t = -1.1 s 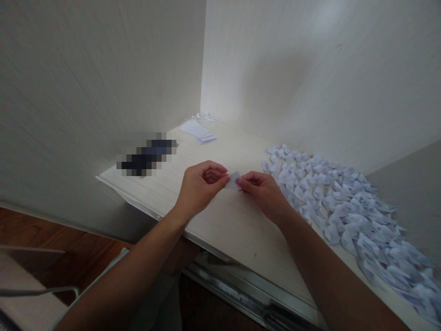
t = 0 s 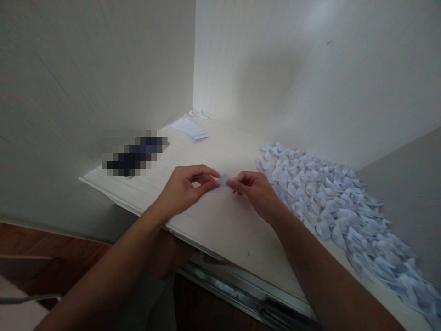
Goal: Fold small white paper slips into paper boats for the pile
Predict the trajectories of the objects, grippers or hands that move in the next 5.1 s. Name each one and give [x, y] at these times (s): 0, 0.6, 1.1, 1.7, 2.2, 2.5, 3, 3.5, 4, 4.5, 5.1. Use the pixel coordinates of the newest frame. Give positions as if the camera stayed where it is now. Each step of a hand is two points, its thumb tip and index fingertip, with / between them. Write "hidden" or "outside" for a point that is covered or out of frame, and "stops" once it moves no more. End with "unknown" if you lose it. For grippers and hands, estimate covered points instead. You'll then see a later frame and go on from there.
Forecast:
small white folded paper: [225, 183] [225, 176] [220, 176] [221, 171] [224, 172] [221, 174] [223, 174] [219, 189] [218, 185] stops
left hand: [220, 183]/[219, 180] [220, 185]/[220, 179] [215, 181]/[217, 178] [221, 175]/[212, 171] [225, 180]/[218, 170] [224, 180]/[218, 172] [219, 170]/[217, 174] [216, 184]/[215, 183] [214, 182]/[217, 184] [207, 181]/[219, 184] [209, 182]/[216, 185]
right hand: [225, 181]/[232, 188] [235, 177]/[233, 172] [225, 182]/[225, 178] [226, 176]/[233, 175] [225, 176]/[230, 172] [222, 181]/[225, 175] [225, 176]/[227, 180] [227, 190]/[228, 185] [226, 183]/[220, 185] [228, 179]/[224, 184] [227, 182]/[220, 187]

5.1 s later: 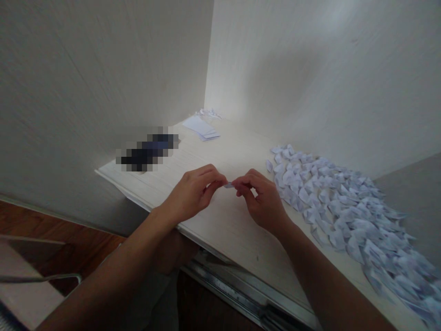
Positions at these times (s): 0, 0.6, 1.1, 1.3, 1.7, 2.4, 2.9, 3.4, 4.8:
small white folded paper: [229, 185] [227, 196] [228, 199] [228, 198] [235, 194] [241, 188] [239, 190] [239, 189] [233, 181]
left hand: [220, 182]/[227, 185] [227, 196]/[227, 199] [226, 198]/[227, 202] [226, 196]/[226, 201] [236, 194]/[232, 198] [237, 183]/[234, 191] [239, 185]/[243, 186] [238, 184]/[237, 186] [231, 180]/[230, 180]
right hand: [238, 183]/[231, 188] [232, 192]/[232, 193] [234, 196]/[240, 204] [232, 193]/[236, 203] [243, 187]/[241, 199] [249, 181]/[247, 193] [244, 186]/[244, 187] [243, 180]/[242, 177] [231, 184]/[229, 180]

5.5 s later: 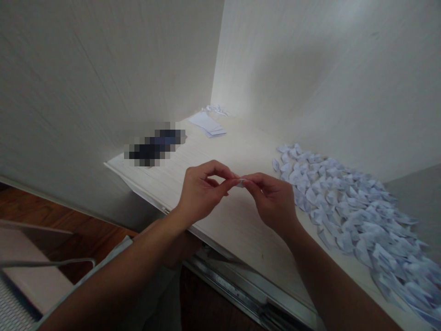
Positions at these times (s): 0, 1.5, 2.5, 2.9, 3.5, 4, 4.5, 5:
left hand: [243, 179]/[232, 179] [242, 182]/[235, 174] [240, 189]/[245, 172] [238, 190]/[239, 181] [238, 186]/[242, 177] [240, 184]/[239, 181] stops
right hand: [242, 180]/[238, 182] [236, 182]/[241, 195] [244, 177]/[247, 176] [240, 187]/[243, 179] [240, 184]/[240, 180] [242, 183]/[242, 183] [243, 183]/[243, 183] [240, 182]/[249, 178]

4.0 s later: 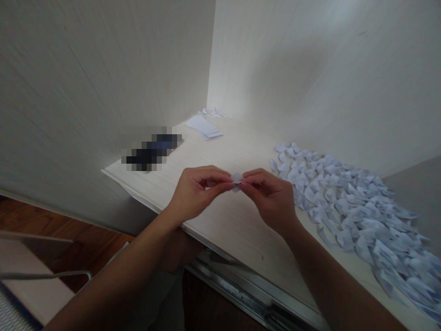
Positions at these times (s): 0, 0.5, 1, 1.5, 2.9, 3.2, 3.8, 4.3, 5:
small white folded paper: [236, 181] [237, 178] [237, 180] [234, 182] [233, 196] [234, 187] [238, 180] [236, 179] [234, 191]
right hand: [238, 184]/[239, 184] [239, 185]/[239, 185] [237, 184]/[245, 179] [234, 186]/[238, 181] [232, 190]/[236, 187] [236, 184]/[240, 183] [237, 183]/[237, 178] [238, 182]/[236, 180] [234, 187]/[238, 195]

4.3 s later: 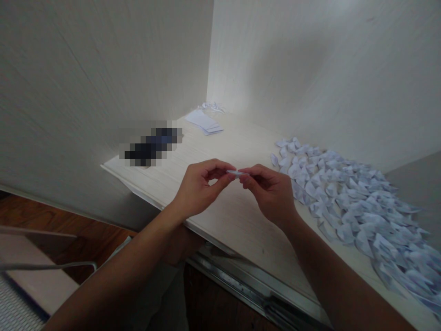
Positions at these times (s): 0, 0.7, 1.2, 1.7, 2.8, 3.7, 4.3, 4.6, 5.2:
small white folded paper: [236, 173] [235, 185] [237, 180] [237, 174] [238, 177] [235, 182] [234, 186] [233, 182] [232, 180]
left hand: [238, 176]/[237, 171] [237, 181]/[234, 183] [238, 179]/[238, 172] [237, 173]/[234, 167] [234, 178]/[232, 173] [235, 184]/[233, 175] [234, 187]/[233, 179] [235, 183]/[230, 175] [240, 183]/[232, 173]
right hand: [239, 176]/[237, 175] [234, 182]/[238, 189] [241, 176]/[247, 186] [240, 176]/[238, 174] [245, 177]/[240, 173] [239, 186]/[238, 180] [234, 187]/[236, 187] [232, 182]/[232, 182] [232, 179]/[233, 183]

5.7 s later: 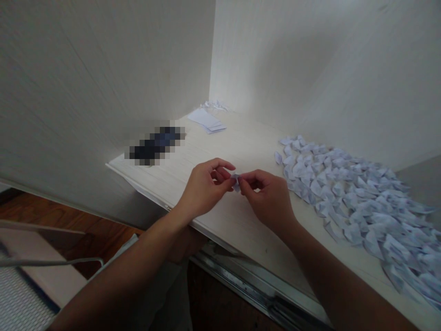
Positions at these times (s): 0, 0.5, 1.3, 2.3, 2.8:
small white folded paper: [236, 182] [238, 178] [234, 182] [226, 176] [227, 173]
left hand: [243, 180]/[235, 171] [240, 177]/[236, 189] [234, 186]/[227, 195] [231, 185]/[233, 172] [238, 181]/[233, 169]

